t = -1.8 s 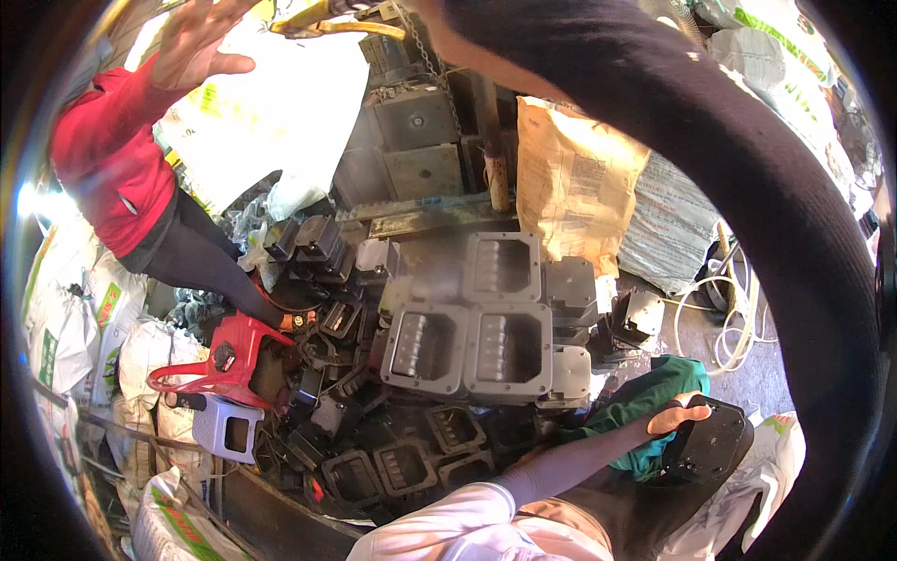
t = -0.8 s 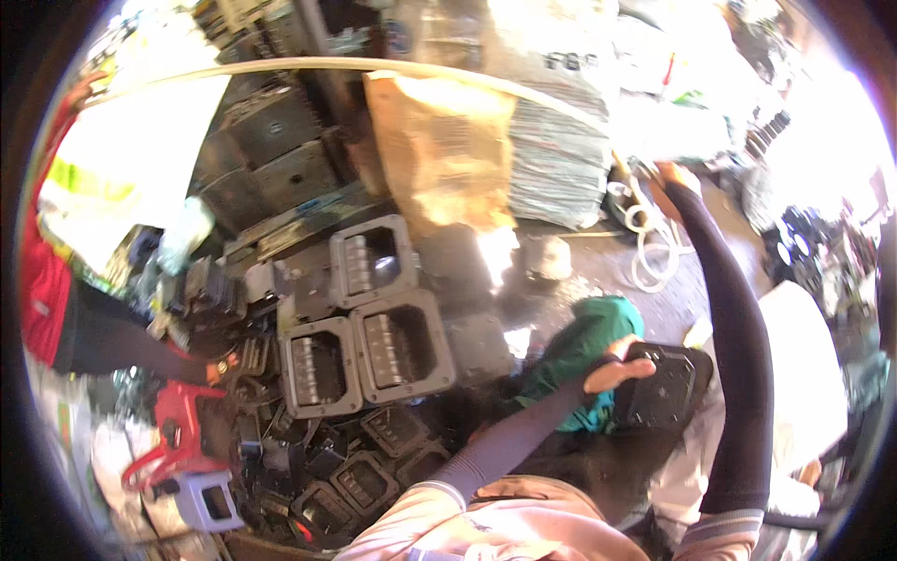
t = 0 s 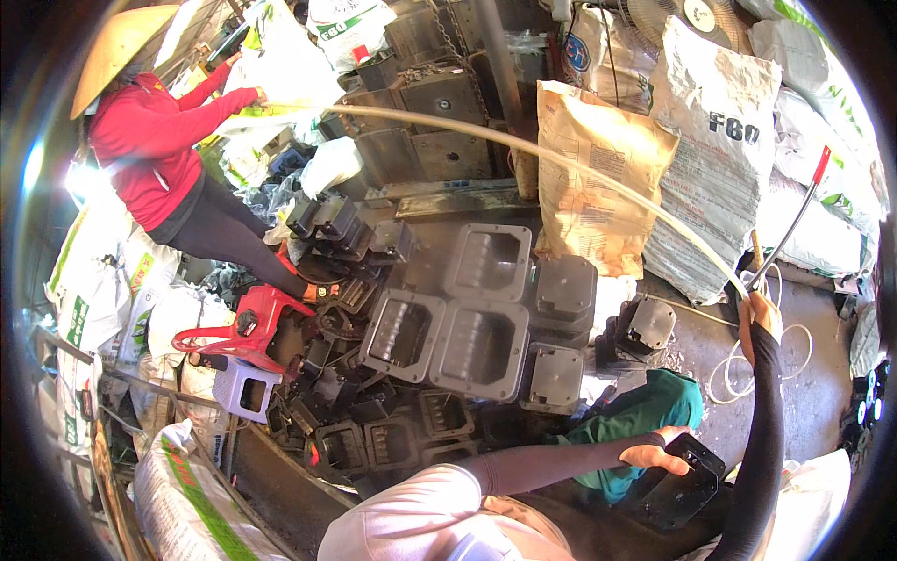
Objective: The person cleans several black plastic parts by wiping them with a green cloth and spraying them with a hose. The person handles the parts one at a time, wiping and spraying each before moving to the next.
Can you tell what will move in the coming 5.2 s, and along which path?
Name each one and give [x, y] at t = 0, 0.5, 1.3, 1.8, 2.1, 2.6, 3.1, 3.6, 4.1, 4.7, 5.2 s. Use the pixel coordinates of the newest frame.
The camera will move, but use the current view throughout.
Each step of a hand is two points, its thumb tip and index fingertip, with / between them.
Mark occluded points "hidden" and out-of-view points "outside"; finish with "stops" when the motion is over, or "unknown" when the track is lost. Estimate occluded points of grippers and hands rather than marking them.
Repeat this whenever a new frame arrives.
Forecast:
yellow spray gun with hose: [266, 107] [273, 125] [288, 141] [277, 131] [266, 132] [255, 142] [255, 138] [268, 135] [309, 130] [311, 141] [261, 146]
left hand: [679, 471]/[688, 431] [681, 473]/[689, 439] [683, 472]/[695, 451] [682, 473]/[691, 450] [681, 474]/[691, 453] [678, 476]/[695, 449] [681, 477]/[692, 448] [680, 480]/[692, 443] [674, 482]/[691, 451] [671, 478]/[688, 446] [679, 481]/[693, 457]
right hand: [744, 304]/[750, 309] [730, 277]/[736, 281] [713, 274]/[722, 278] [704, 279]/[712, 279] [706, 283]/[712, 283] [706, 282]/[712, 281] [727, 282]/[733, 285] [721, 281]/[725, 285] [720, 292]/[723, 290] [698, 284]/[699, 285] [703, 302]/[707, 301]

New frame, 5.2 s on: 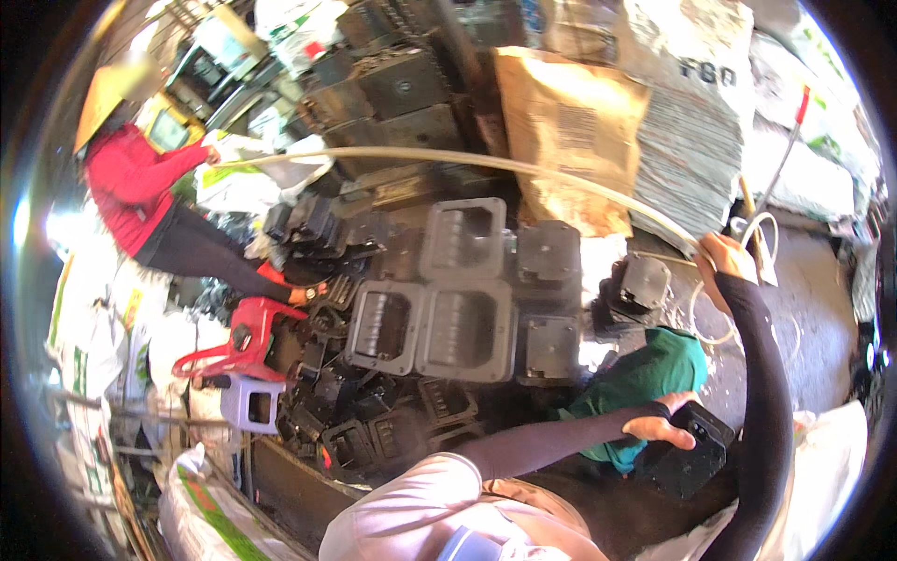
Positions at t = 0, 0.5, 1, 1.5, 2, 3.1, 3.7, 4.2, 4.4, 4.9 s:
black plastic housing: [688, 449] [688, 449] [689, 450] [672, 476] [655, 499] [729, 315] [727, 295] [724, 288] stops
yellow spray gun with hose: [216, 163] [180, 116] [125, 135] [118, 203] hidden [772, 423] [737, 448] [736, 397] [731, 388] [757, 391]
left hand: [691, 449]/[704, 420] [689, 440]/[699, 408] [694, 440]/[707, 402] [673, 468]/[694, 423] [661, 499]/[687, 460] [717, 301]/[708, 290] [718, 275]/[707, 282] [715, 274]/[702, 272] [722, 282]/[688, 276] [717, 279]/[695, 268]
right hand: [696, 256]/[701, 254] [753, 288]/[753, 283] unknown

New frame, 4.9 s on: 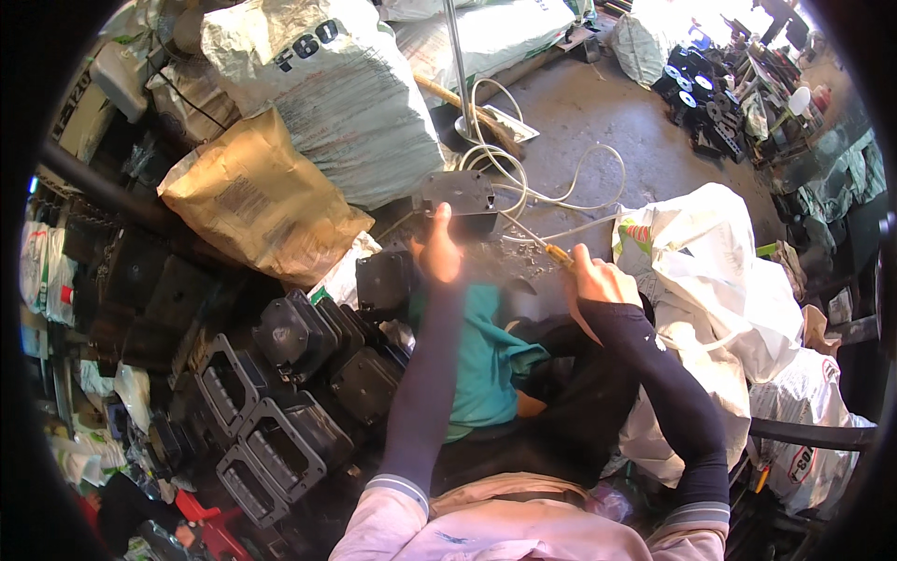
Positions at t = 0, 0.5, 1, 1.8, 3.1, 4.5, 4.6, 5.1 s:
black plastic housing: [457, 205] [473, 200] [477, 201] [477, 209] [507, 228] [466, 217] [462, 216] [471, 214]
yellow spray gun with hose: [563, 258] [538, 269] [549, 216] [573, 287] [575, 263] [567, 293] [566, 295] [554, 286]
left hand: [440, 205]/[422, 211] [472, 213]/[441, 212] [483, 214]/[446, 204] [439, 208]/[449, 201] [515, 243]/[495, 201] [430, 211]/[440, 204] [429, 211]/[429, 205] [479, 219]/[429, 201]
right hand: [573, 285]/[579, 270] [560, 287]/[563, 265] [546, 248]/[563, 235] [581, 310]/[596, 295] [585, 282]/[593, 269] [571, 316]/[592, 303] [576, 309]/[597, 297] [564, 306]/[581, 291]

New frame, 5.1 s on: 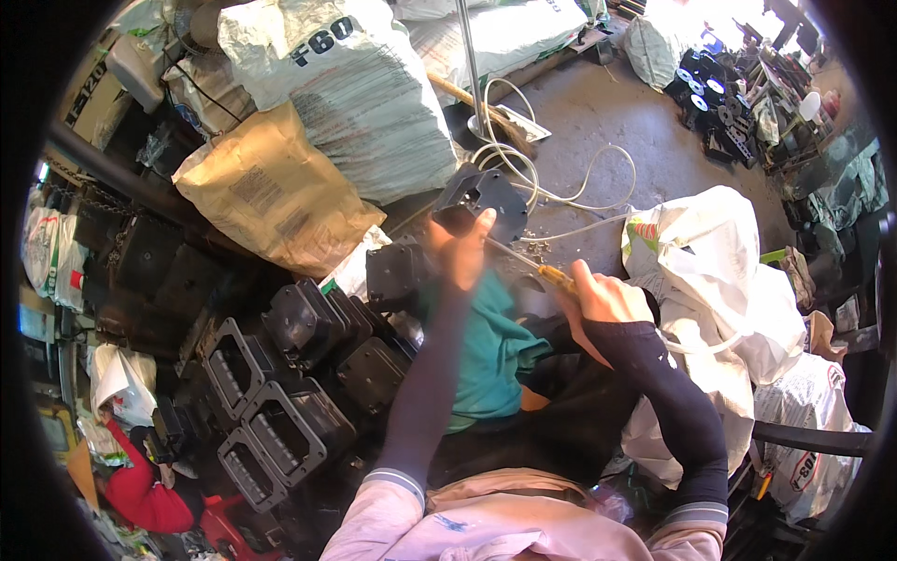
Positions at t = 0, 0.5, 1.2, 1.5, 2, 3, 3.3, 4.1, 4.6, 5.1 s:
black plastic housing: [481, 208] [484, 211] [485, 212] [477, 215] [477, 216] [445, 312] [425, 322] [432, 325] [444, 318] [451, 302]
yellow spray gun with hose: [559, 278] [585, 218] [594, 243] [579, 307] [570, 401] [605, 375] stops
green cloth: [491, 356] [491, 356] [491, 356] [491, 356] [491, 356] [529, 317] [470, 337] [487, 330] [516, 343] [496, 358]
left hand: [487, 212]/[439, 195] [489, 220]/[456, 195] [478, 226]/[457, 196] [454, 218]/[449, 203] [425, 211]/[450, 198] [392, 308]/[419, 291] [415, 310]/[423, 285] [404, 321]/[416, 305] [395, 318]/[413, 300] [447, 330]/[421, 311]
right hand: [569, 298]/[585, 284] [588, 233]/[600, 221] [596, 262]/[613, 246] [583, 325]/[603, 312] [577, 413]/[583, 377] [579, 299]/[562, 275] [470, 313]/[474, 264] [479, 367]/[492, 323] [548, 324]/[537, 292] [481, 378]/[502, 337]

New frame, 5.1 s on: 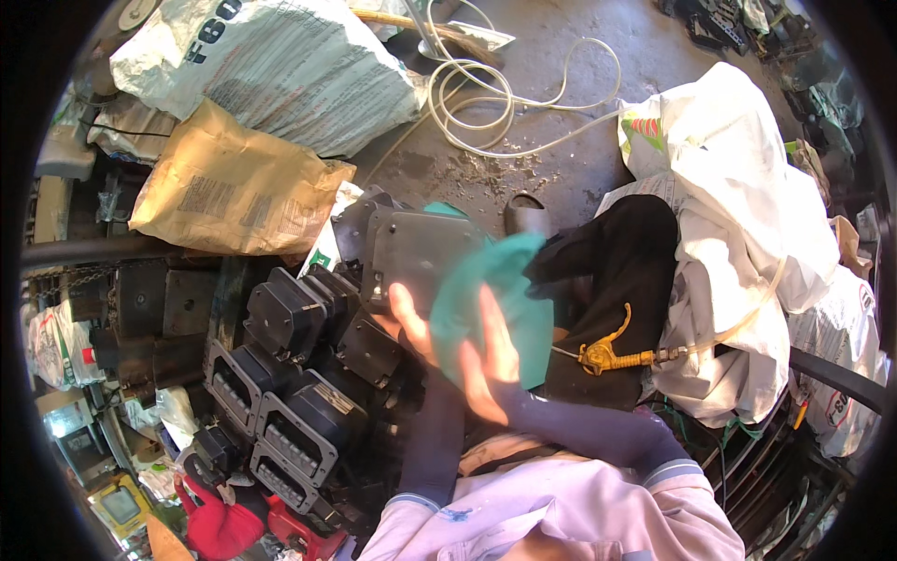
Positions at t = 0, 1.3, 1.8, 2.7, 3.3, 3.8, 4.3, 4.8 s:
black plastic housing: [418, 262] [425, 269] [420, 284] [414, 288] [437, 276] [407, 276] [436, 276] [438, 280]
green cloth: [493, 306] [496, 299] [473, 300] [471, 299] [523, 298] [477, 270] [487, 294] [496, 310]
left hand: [419, 299]/[388, 281] [385, 291]/[378, 284] [406, 254]/[387, 226] [391, 269]/[375, 239] [390, 286]/[375, 281] [389, 273]/[395, 266] [438, 270]/[386, 226] [411, 255]/[380, 243]
right hand: [476, 340]/[489, 288] [467, 330]/[476, 284] [455, 249]/[459, 208] [464, 301]/[453, 237] [524, 324]/[526, 261] [471, 294]/[436, 244] [483, 253]/[470, 215] [497, 365]/[491, 323]

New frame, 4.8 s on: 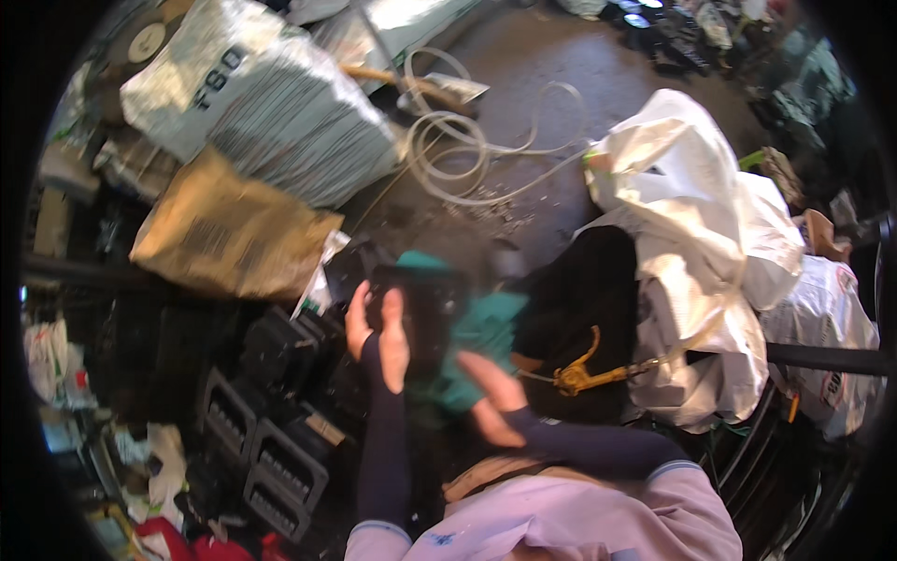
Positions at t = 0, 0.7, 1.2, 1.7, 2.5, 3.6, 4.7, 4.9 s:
black plastic housing: [418, 316] [420, 308] [424, 304] [404, 316] [406, 296] [419, 284] [415, 305] [435, 308]
green cloth: [474, 344] [468, 337] [496, 327] [495, 327] [463, 332] [382, 328] [487, 321] [489, 325]
left hand: [392, 294]/[365, 284] [430, 340]/[366, 276] [424, 322]/[370, 278] [424, 349]/[351, 290] [429, 323]/[361, 282] [354, 339]/[390, 306] [389, 316]/[371, 280] [410, 321]/[380, 279]
right hand: [475, 391]/[466, 351] [463, 384]/[468, 326] [543, 321]/[509, 292] [493, 265]/[483, 260] [451, 375]/[440, 337] [368, 384]/[351, 318] [499, 269]/[497, 239] [493, 281]/[491, 257]

